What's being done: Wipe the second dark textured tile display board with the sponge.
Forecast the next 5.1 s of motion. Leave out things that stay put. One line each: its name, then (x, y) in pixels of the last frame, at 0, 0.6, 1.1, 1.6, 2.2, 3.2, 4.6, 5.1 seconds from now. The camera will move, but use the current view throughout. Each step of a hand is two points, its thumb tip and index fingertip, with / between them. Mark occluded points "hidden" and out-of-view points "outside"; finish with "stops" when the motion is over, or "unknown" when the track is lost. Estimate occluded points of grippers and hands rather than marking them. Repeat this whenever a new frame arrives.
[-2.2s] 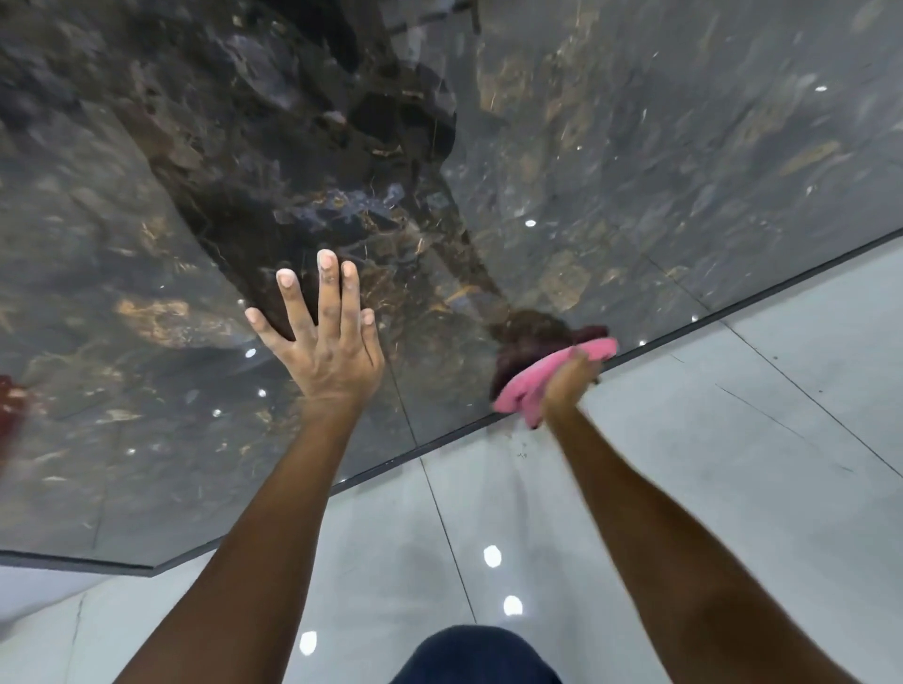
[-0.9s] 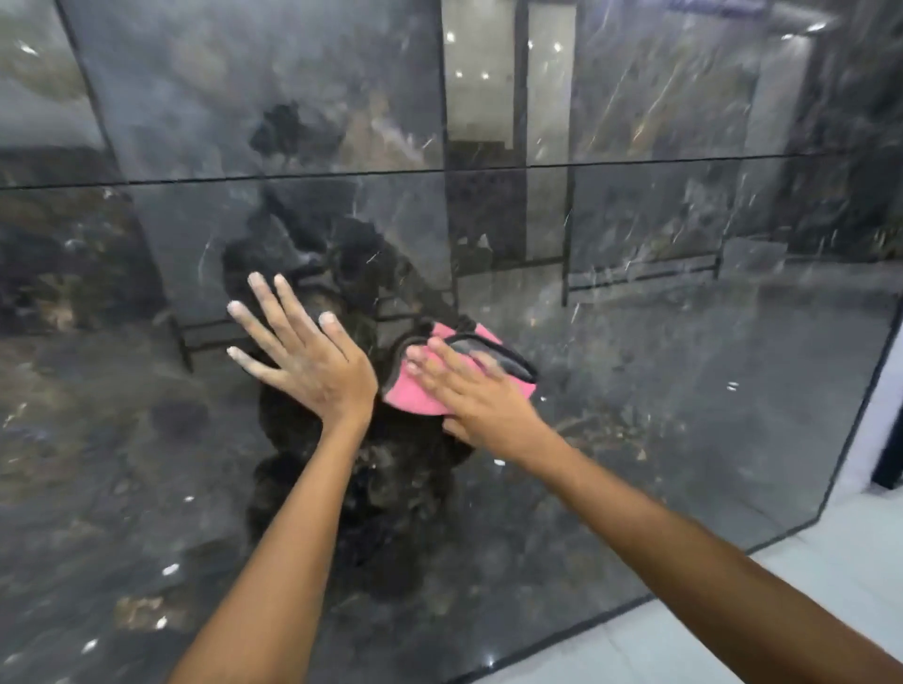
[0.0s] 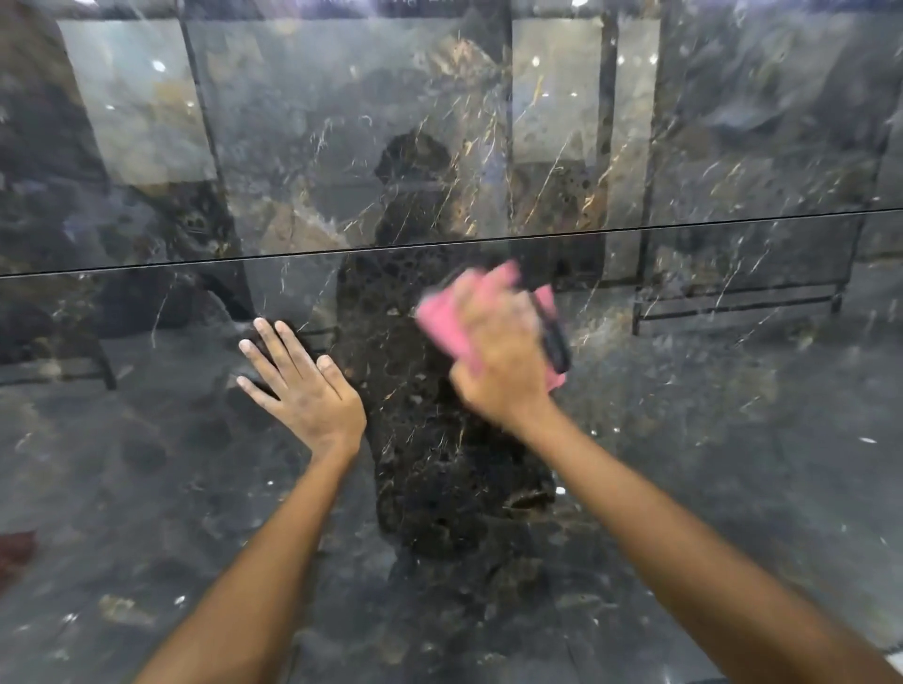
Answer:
pink cleaning cloth with black trim: (491, 324) (487, 418) (448, 436) (391, 466) (470, 572) (424, 650) outside (554, 599)
left hand: (318, 358)/(271, 327) (321, 364)/(276, 331) (266, 396)/(235, 367) (265, 436)/(235, 404) (304, 513)/(278, 479) (321, 611)/(308, 581) (435, 588)/(429, 559) (440, 593)/(433, 555)
right hand: (475, 388)/(460, 330) (486, 424)/(436, 396) (454, 456)/(396, 435) (402, 502)/(346, 484) (469, 586)/(422, 560) (435, 672)/(398, 659) (570, 660)/(595, 672) (547, 586)/(589, 580)

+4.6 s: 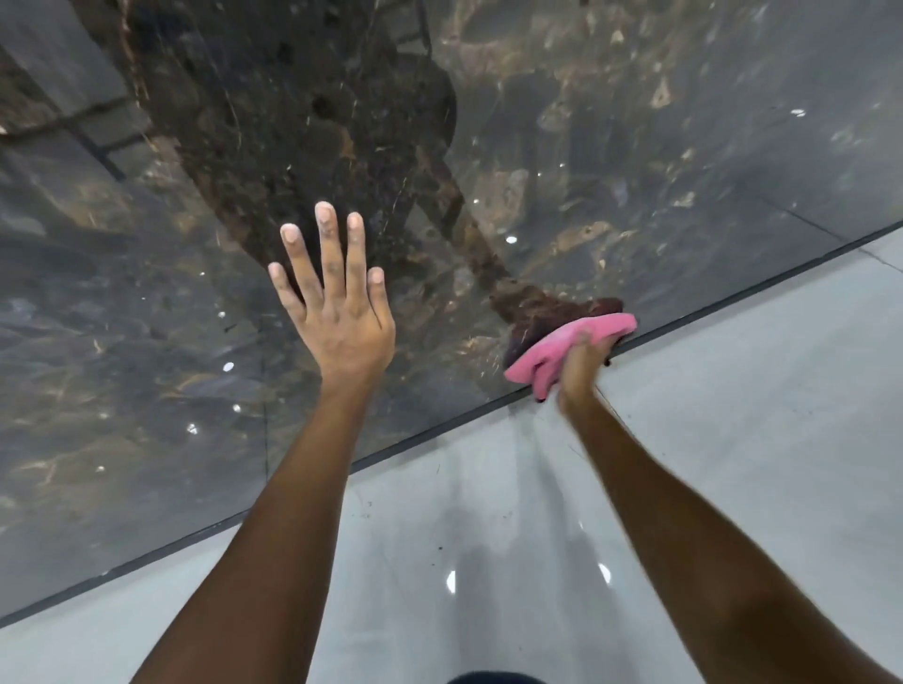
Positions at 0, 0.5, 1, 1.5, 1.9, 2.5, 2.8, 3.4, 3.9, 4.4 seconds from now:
pink cleaning cloth with black trim: (569, 348) (550, 238) outside outside hidden outside hidden outside outside (587, 62)
left hand: (368, 266)/(336, 213) (373, 262)/(346, 211) outside outside outside unknown
right hand: (570, 319)/(596, 326) (540, 220)/(599, 197) outside unknown

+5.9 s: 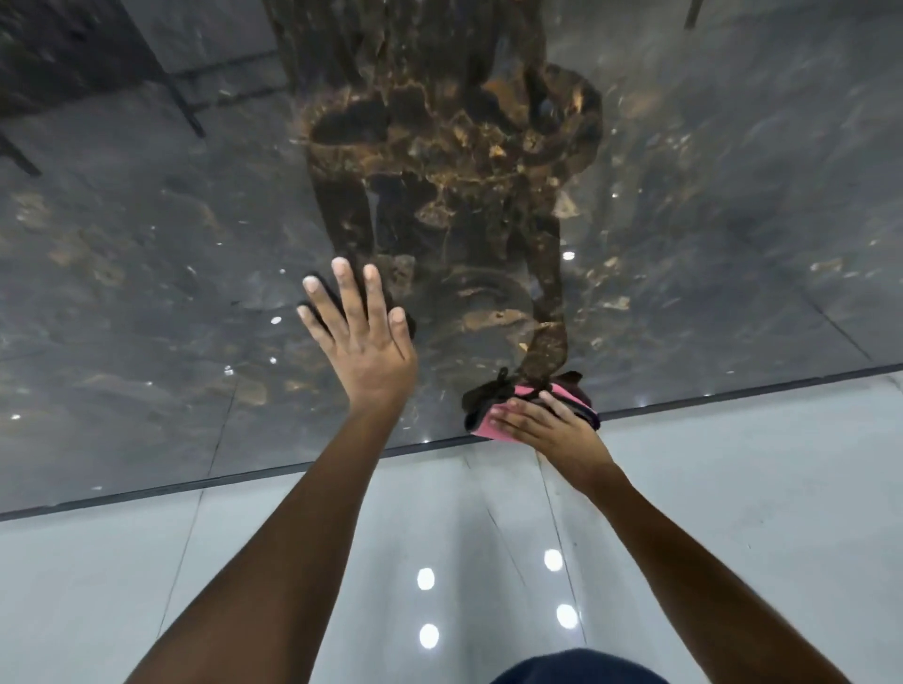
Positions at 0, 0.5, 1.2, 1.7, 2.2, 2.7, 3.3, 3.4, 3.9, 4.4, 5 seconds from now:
pink cleaning cloth with black trim: (533, 413) (556, 357) outside hidden hidden hidden outside hidden outside outside (798, 35)
left hand: (391, 306)/(356, 262) (415, 301)/(373, 262) (400, 2)/outside unknown
right hand: (560, 425)/(499, 406) (546, 355)/(617, 341) outside unknown

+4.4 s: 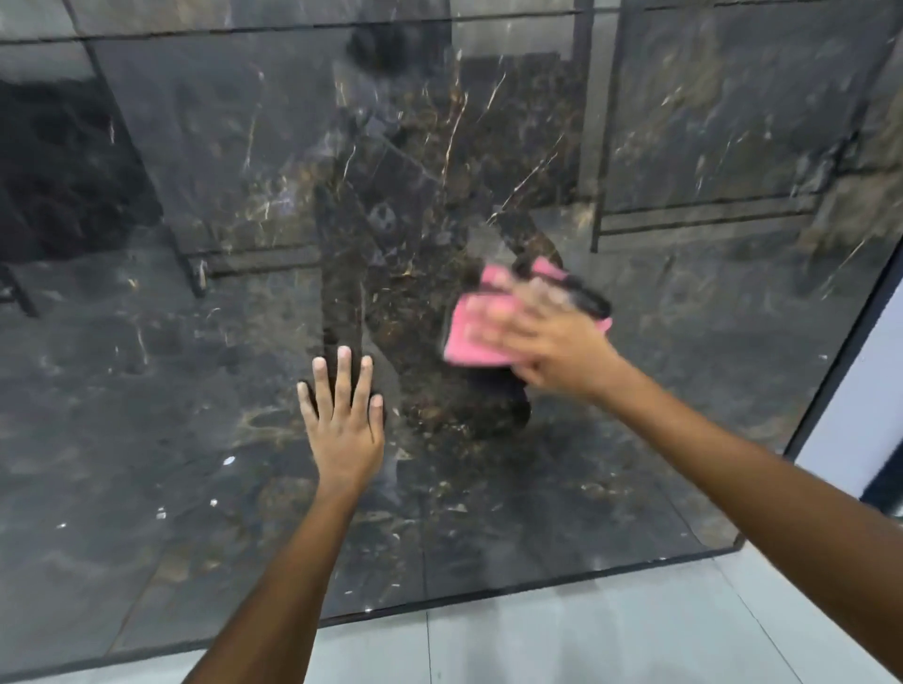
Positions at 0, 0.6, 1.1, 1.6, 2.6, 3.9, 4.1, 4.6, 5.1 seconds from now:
pink cleaning cloth with black trim: (525, 317) (501, 389) (477, 414) (545, 445) (573, 512) (651, 128) (672, 205) (798, 101) (746, 133)
left hand: (372, 390)/(358, 350) (386, 441)/(377, 407) (376, 446)/(376, 412) (381, 448)/(372, 415) (437, 459)/(397, 439) (510, 179)/(468, 123) (511, 183)/(470, 130) (619, 152)/(578, 94) (608, 160)/(578, 101)
right hand: (517, 345)/(469, 317) (491, 396)/(469, 376) (475, 461)/(436, 438) (525, 467)/(524, 428) (564, 524)/(537, 509) (626, 199)/(615, 118) (667, 223)/(651, 149) (787, 124)/(812, 18) (758, 138)/(775, 41)

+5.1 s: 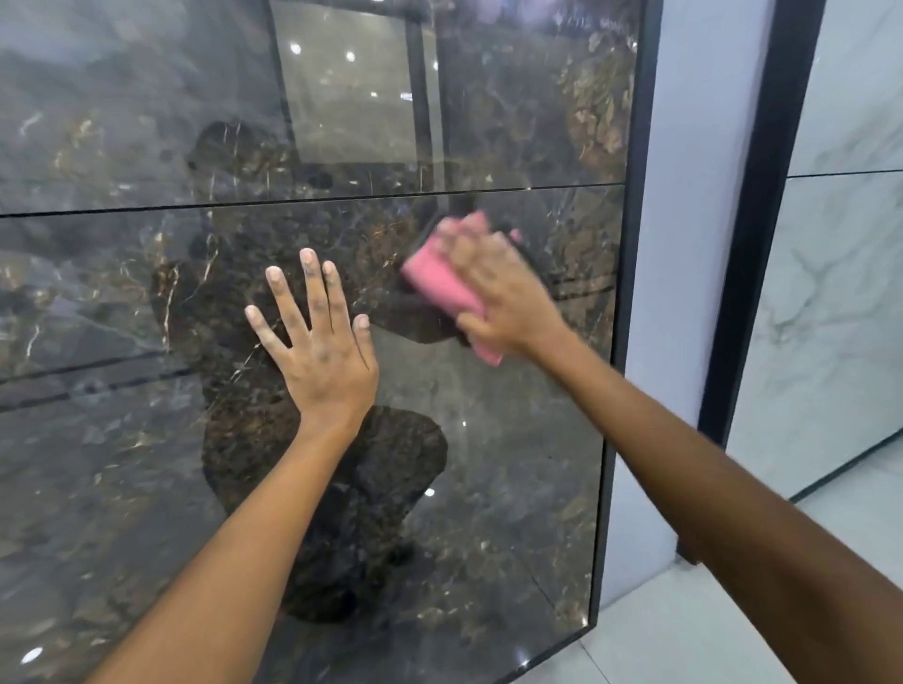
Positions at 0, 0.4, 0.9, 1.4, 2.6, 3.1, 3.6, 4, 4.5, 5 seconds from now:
pink cleaning cloth with black trim: (464, 282) (577, 387) (451, 403) (424, 460) (527, 436) (559, 461) (568, 532) (495, 482) (442, 514) (431, 588)
left hand: (351, 310)/(308, 266) (354, 316)/(313, 272) (315, 414)/(297, 367) (320, 423)/(301, 379) (340, 442)/(319, 403) (352, 452)/(331, 415) (360, 463)/(341, 427) (345, 479)/(331, 440) (295, 527)/(267, 492) (299, 533)/(275, 496)
right hand: (473, 286)/(465, 217) (572, 380)/(612, 356) (441, 435)/(402, 386) (435, 479)/(408, 428) (530, 441)/(554, 392) (551, 474)/(595, 444) (555, 478)/(580, 481) (498, 493)/(503, 431) (443, 538)/(406, 502) (445, 580)/(382, 588)

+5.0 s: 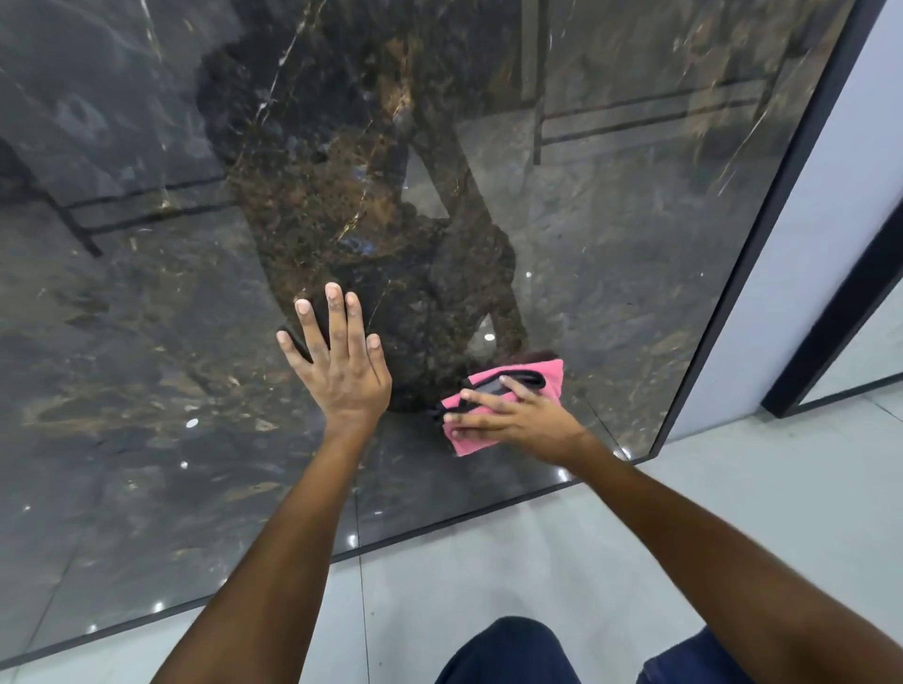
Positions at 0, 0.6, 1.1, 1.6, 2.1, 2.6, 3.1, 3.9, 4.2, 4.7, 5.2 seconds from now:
pink cleaning cloth with black trim: (501, 403) (527, 360) (630, 324) (660, 342) (593, 402) (510, 414) (499, 437) (491, 477) (600, 392) (655, 402) (635, 442)
left hand: (364, 333)/(335, 289) (396, 343)/(363, 304) (437, 361)/(413, 326) (439, 366)/(419, 331) (417, 393)/(407, 360) (384, 429)/(372, 401) (359, 450)/(351, 423) (383, 453)/(369, 421) (469, 412)/(453, 379) (467, 418)/(454, 393) (473, 427)/(461, 401)
right hand: (516, 398)/(451, 397) (525, 376)/(483, 352) (612, 326)/(672, 281) (649, 341)/(700, 319) (588, 401)/(634, 383) (503, 427)/(514, 373) (505, 450)/(462, 430) (501, 489)/(455, 484) (563, 412)/(600, 369) (638, 405)/(684, 379) (629, 436)/(660, 423)

